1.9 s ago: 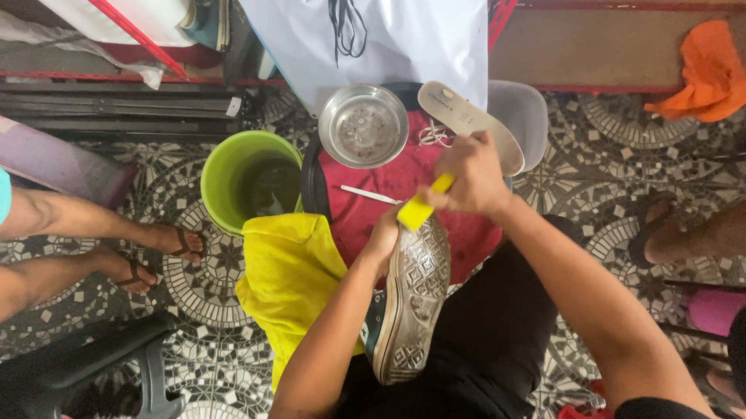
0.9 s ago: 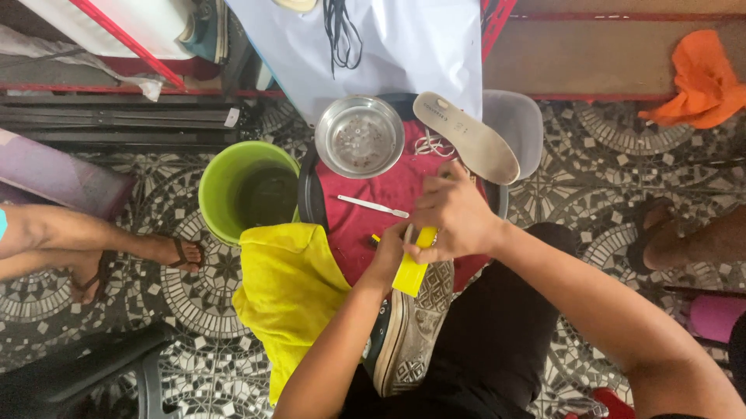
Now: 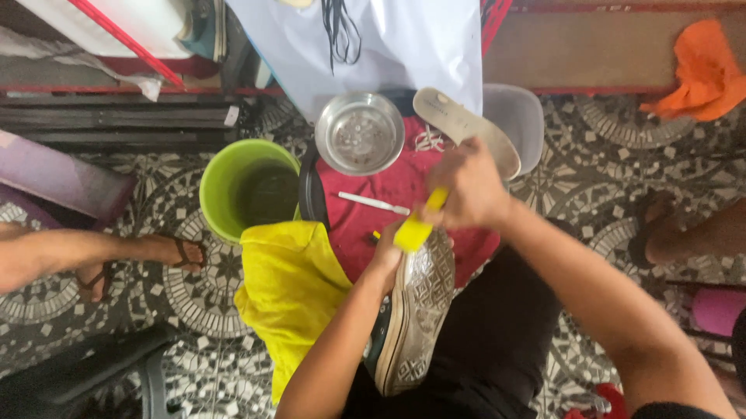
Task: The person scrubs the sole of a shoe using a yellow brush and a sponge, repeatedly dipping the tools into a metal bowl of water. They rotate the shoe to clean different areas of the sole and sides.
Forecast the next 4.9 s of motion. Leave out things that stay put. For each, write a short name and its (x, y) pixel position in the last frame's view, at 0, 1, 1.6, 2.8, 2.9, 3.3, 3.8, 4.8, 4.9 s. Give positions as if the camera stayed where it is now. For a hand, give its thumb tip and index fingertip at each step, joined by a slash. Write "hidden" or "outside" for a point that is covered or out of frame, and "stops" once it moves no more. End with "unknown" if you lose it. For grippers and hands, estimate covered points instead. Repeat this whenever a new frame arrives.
yellow scrub brush: (427, 214) (427, 210) (430, 208) (422, 279) (430, 235) (436, 206) (424, 251) (426, 221) (413, 261)
left hand: (415, 230)/(422, 228) (405, 226)/(418, 226) (414, 225)/(426, 223) (412, 226)/(426, 240) (416, 228)/(424, 233) (425, 220)/(440, 225) (412, 230)/(421, 240) (403, 227)/(414, 229) (407, 225)/(419, 233)
right hand: (415, 209)/(435, 196) (417, 205)/(437, 191) (419, 202)/(443, 190) (405, 272)/(425, 257) (415, 231)/(433, 217) (424, 200)/(442, 187) (412, 244)/(431, 229) (412, 216)/(434, 203) (397, 256)/(410, 243)

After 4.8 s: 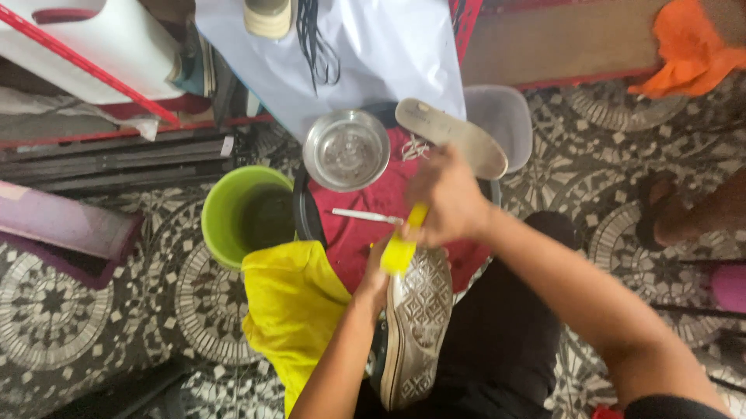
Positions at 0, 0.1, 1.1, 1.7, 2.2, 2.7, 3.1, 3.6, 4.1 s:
dark sneaker with patterned sole: (414, 325) (413, 330) (413, 330) (412, 326) (414, 341) (411, 323) (411, 326) (415, 337) (411, 327)
yellow scrub brush: (409, 233) (401, 274) (400, 272) (407, 235) (404, 291) (415, 221) (415, 232) (402, 310) (410, 242)
left hand: (396, 239)/(407, 240) (401, 237)/(413, 243) (395, 239)/(408, 248) (396, 237)/(409, 244) (397, 235)/(410, 239) (413, 232)/(427, 237) (417, 233)/(436, 236) (399, 240)/(410, 242) (404, 241)/(415, 244)
right hand: (395, 229)/(416, 214) (384, 270)/(397, 256) (384, 266)/(398, 254) (391, 230)/(414, 213) (387, 288)/(406, 267) (402, 219)/(418, 200) (399, 229)/(421, 211) (381, 305)/(399, 285) (395, 238)/(415, 222)

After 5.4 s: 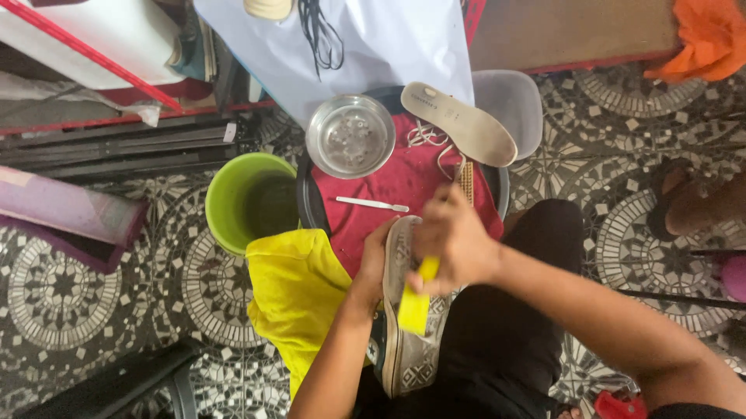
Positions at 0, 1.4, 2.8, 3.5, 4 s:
dark sneaker with patterned sole: (411, 311) (412, 299) (413, 303) (400, 301) (395, 302)
yellow scrub brush: (422, 289) (435, 207) (440, 236) (434, 228) (454, 276)
left hand: (403, 219)/(419, 224) (408, 211)/(434, 219) (405, 213)/(439, 224) (382, 211)/(408, 213) (368, 213)/(404, 214)
right hand: (405, 280)/(429, 261) (420, 200)/(445, 184) (422, 226)/(449, 210) (420, 216)/(444, 214) (446, 264)/(466, 273)

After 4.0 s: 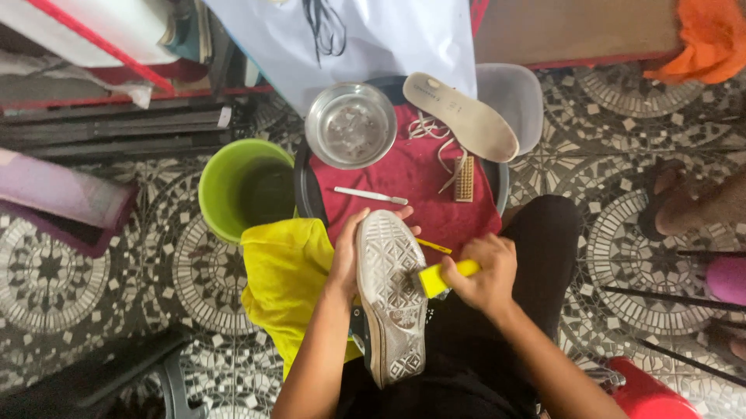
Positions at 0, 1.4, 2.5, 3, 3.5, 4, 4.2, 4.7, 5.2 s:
dark sneaker with patterned sole: (392, 298) (381, 296) (380, 296) (384, 295) (372, 290) (384, 295) (379, 296) (369, 293) (381, 298)
yellow scrub brush: (451, 274) (418, 247) (410, 243) (404, 222) (416, 257) (414, 235) (420, 251) (425, 280) (417, 248)
left hand: (368, 207)/(404, 210) (348, 211)/(377, 219) (351, 212)/(376, 210) (351, 211)/(367, 217) (334, 206)/(359, 207) (355, 211)/(385, 214) (343, 212)/(376, 211) (327, 211)/(361, 209) (345, 216)/(380, 216)
right hand: (444, 261)/(463, 270) (433, 264)/(421, 245) (426, 255)/(412, 242) (420, 236)/(407, 222) (433, 277)/(420, 260) (432, 249)/(419, 235) (436, 270)/(423, 252) (443, 300)/(430, 284) (433, 268)/(421, 254)

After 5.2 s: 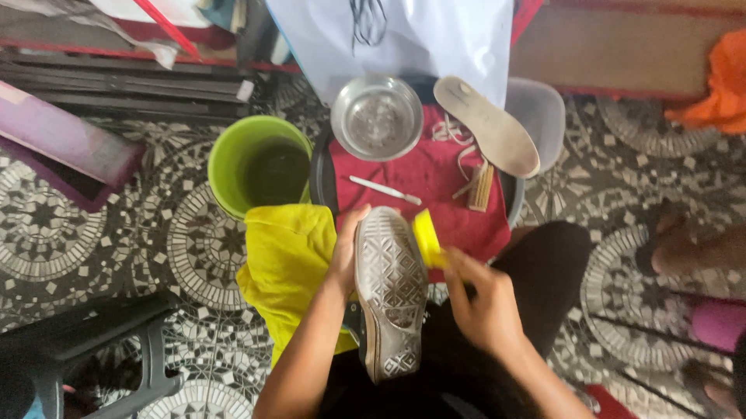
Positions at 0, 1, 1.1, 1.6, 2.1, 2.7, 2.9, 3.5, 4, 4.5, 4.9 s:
dark sneaker with patterned sole: (388, 293) (399, 291) (398, 291) (410, 285) (403, 286) (421, 292) (396, 282) (394, 289) (390, 286) (388, 286) (378, 286)
yellow scrub brush: (435, 249) (441, 230) (450, 240) (447, 199) (457, 218) (462, 198) (457, 274) (442, 256) (434, 239) (434, 247) (423, 255)
left hand: (366, 207)/(400, 213) (391, 201)/(406, 208) (394, 203)/(410, 213) (408, 215)/(418, 215) (410, 198)/(423, 205) (437, 210)/(452, 216) (384, 193)/(407, 198) (376, 205)/(391, 202) (379, 200)/(402, 206) (369, 196)/(399, 204) (351, 201)/(377, 203)
right hand: (448, 271)/(437, 256) (457, 239)/(440, 224) (470, 253)/(451, 240) (471, 205)/(449, 193) (484, 230)/(460, 215) (479, 214)/(460, 198) (473, 297)/(461, 280) (453, 279)/(444, 263) (442, 258)/(435, 238) (446, 272)/(437, 255) (434, 272)/(423, 255)

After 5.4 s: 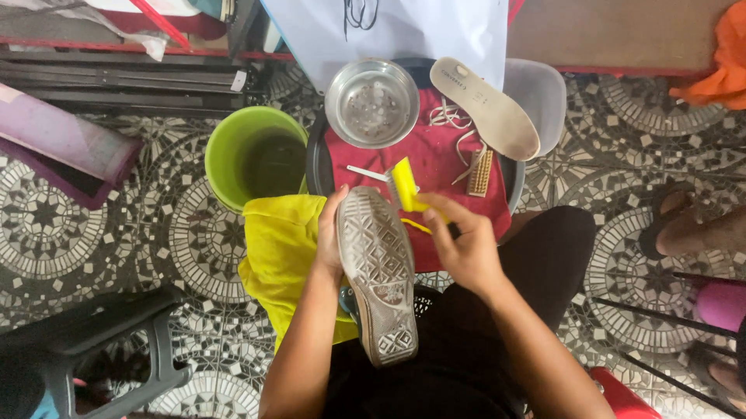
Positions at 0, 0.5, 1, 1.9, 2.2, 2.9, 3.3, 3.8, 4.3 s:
dark sneaker with patterned sole: (377, 275) (398, 273) (404, 284) (399, 277) (398, 276) (394, 276) (393, 274) (385, 264) (391, 265)
yellow scrub brush: (414, 197) (455, 203) (421, 216) (425, 229) (419, 234) (445, 249) (424, 291) (410, 303) (464, 255)
left hand: (348, 188)/(377, 191) (390, 186)/(406, 192) (408, 190)/(419, 207) (389, 180)/(412, 191) (392, 183)/(417, 194) (386, 185)/(400, 194) (372, 187)/(395, 191) (378, 179)/(392, 183) (384, 176)/(398, 179)
right hand: (429, 209)/(415, 196) (445, 212)/(456, 194) (407, 206)/(425, 194) (417, 209)/(445, 210) (416, 226)/(432, 220) (443, 229)/(463, 241) (420, 273)/(439, 288) (409, 287)/(422, 297) (461, 242)/(479, 250)

